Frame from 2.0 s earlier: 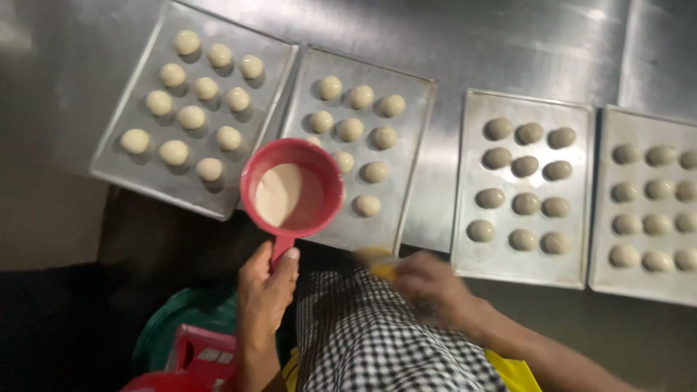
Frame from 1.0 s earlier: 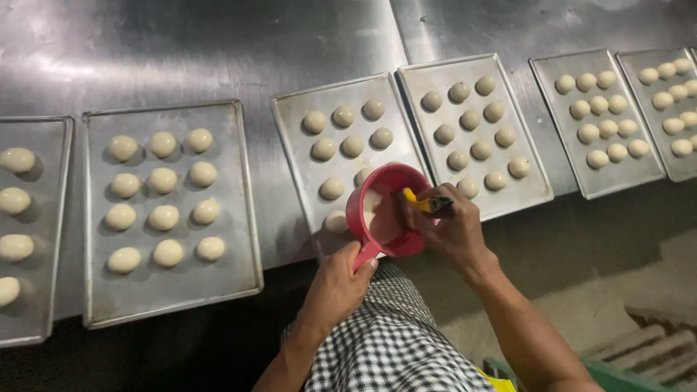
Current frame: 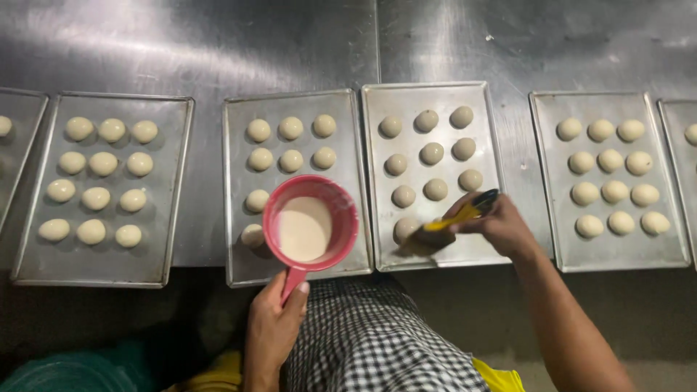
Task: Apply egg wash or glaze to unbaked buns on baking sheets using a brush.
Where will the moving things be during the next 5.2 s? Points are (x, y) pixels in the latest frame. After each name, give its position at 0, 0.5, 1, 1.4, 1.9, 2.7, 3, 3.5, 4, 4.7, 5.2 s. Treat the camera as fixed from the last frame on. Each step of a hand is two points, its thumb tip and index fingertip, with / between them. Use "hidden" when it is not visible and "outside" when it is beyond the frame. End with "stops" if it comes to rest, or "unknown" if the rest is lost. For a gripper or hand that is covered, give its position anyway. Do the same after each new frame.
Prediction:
pink plastic dipper with handle: (310, 224) (282, 244) (283, 224) (274, 255) (260, 260) (264, 271) (277, 242) (370, 184) (365, 190) (347, 188) (313, 205)
yellow and black brush: (444, 224) (452, 98) (555, 210) (486, 111) (449, 214) (421, 114) (418, 183) (486, 241) (569, 195) (502, 156) (547, 109)
left hand: (306, 286)/(307, 289) (286, 300)/(287, 292) (289, 295)/(287, 282) (291, 325)/(285, 311) (290, 324)/(291, 325) (299, 330)/(298, 323) (301, 303)/(300, 300) (368, 245)/(366, 244) (364, 249)/(361, 251) (350, 250)/(348, 253) (330, 268)/(326, 259)
right hand: (455, 223)/(457, 207) (456, 105)/(469, 94) (560, 218)/(564, 205) (489, 120)/(492, 111) (453, 209)/(448, 201) (419, 116)/(420, 110) (440, 197)/(422, 182) (491, 252)/(494, 243) (554, 197)/(564, 193) (511, 155)/(513, 146) (535, 108)/(538, 103)

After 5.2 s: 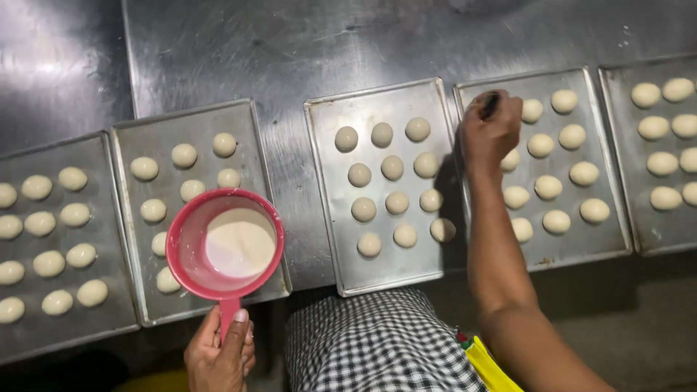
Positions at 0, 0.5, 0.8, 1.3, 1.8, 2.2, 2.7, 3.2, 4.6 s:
pink plastic dipper with handle: (224, 246) (214, 308) (275, 309) (373, 350) (442, 355) (465, 307) (427, 266) (322, 295) (280, 209)
yellow and black brush: (486, 107) (342, 123) (400, 196) (383, 337) (468, 352) (495, 306) (519, 215) (445, 147) (542, 211)
left hand: (243, 315)/(244, 301) (245, 377)/(236, 360) (297, 373)/(297, 368) outside outside (482, 375)/(471, 362) (448, 331)/(445, 322) (360, 351)/(363, 349) (295, 274)/(297, 272)
right hand: (473, 106)/(475, 101) (341, 119)/(349, 114) (407, 198)/(412, 183) (385, 344)/(388, 330) (477, 366)/(470, 357) (494, 311)/(495, 309) (525, 218)/(523, 201) (445, 140)/(446, 139) (526, 221)/(530, 210)

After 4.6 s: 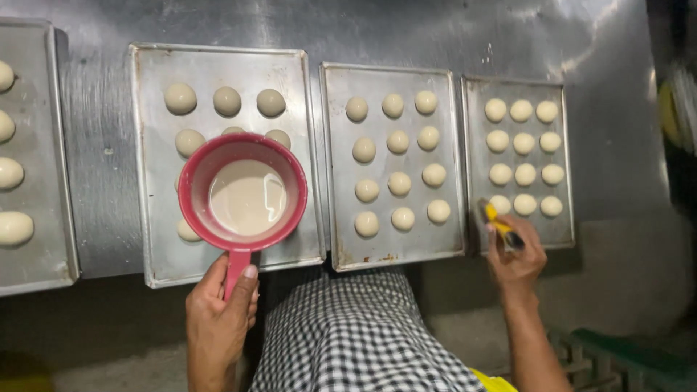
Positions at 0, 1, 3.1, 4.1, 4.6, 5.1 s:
pink plastic dipper with handle: (243, 195) (200, 196) (194, 273) (431, 351) (464, 381) (413, 330)
yellow and black brush: (495, 221) (367, 191) (496, 207) (471, 347) (492, 391) (522, 245)
left hand: (255, 269)/(257, 267) (209, 275)/(213, 262) (236, 344)/(233, 329) outside outside (442, 390)/(438, 382)
right hand: (480, 229)/(486, 219) (380, 196)/(380, 185) (496, 217)/(492, 200) (468, 354)/(474, 345) outside (526, 243)/(525, 229)

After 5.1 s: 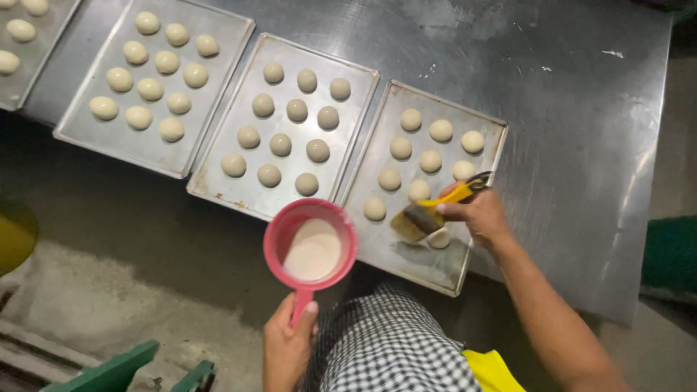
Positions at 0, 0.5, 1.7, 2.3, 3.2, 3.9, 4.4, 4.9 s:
pink plastic dipper with handle: (310, 246) (305, 248) (288, 177) (310, 140) (271, 146) (251, 170) (260, 180) (259, 195)
yellow and black brush: (440, 206) (463, 134) (525, 98) (488, 247) (414, 177) (458, 127) (439, 122) (256, 157)
left hand: (316, 306)/(318, 304) (329, 304)/(330, 302) (289, 237)/(291, 237) (294, 194)/(296, 195) (259, 209)/(263, 203) (245, 235)/(248, 224) (254, 236)/(256, 231) (227, 245)/(235, 231)
right hand: (442, 203)/(447, 192) (464, 136)/(459, 127) (523, 104)/(531, 93) (480, 250)/(486, 247) (409, 180)/(418, 173) (456, 126)/(459, 128) (435, 127)/(438, 120) (257, 162)/(268, 142)

